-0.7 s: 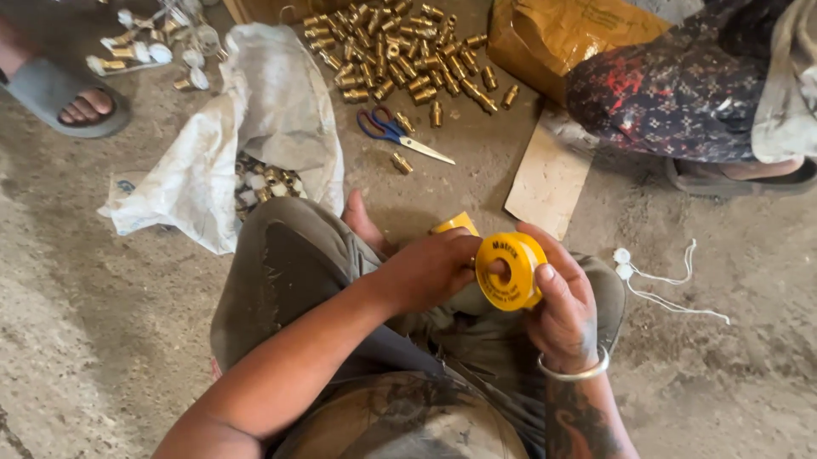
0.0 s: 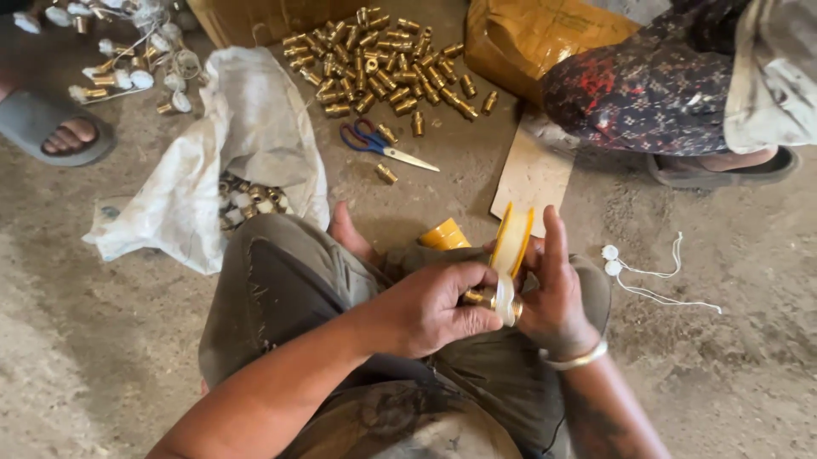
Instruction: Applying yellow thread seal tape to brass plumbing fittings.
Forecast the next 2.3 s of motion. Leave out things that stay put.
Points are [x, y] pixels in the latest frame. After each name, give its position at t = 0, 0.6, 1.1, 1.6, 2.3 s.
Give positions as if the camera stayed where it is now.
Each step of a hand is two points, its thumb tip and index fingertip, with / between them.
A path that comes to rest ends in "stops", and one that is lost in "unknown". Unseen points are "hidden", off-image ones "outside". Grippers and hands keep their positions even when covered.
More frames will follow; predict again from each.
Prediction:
yellow thread seal tape spool: [512, 242] [475, 237] [500, 200] [486, 326] [510, 236]
brass plumbing fitting: [493, 302] [482, 273] [462, 260] [459, 242] hidden
left hand: [499, 322]/[503, 297] [476, 265]/[469, 257] [459, 255]/[451, 248] [453, 224]/[446, 221] [439, 223]/[434, 219]
right hand: [494, 282]/[558, 205] [477, 272]/[490, 217] [539, 227]/[500, 172] [503, 367]/[513, 273] [521, 278]/[521, 189]

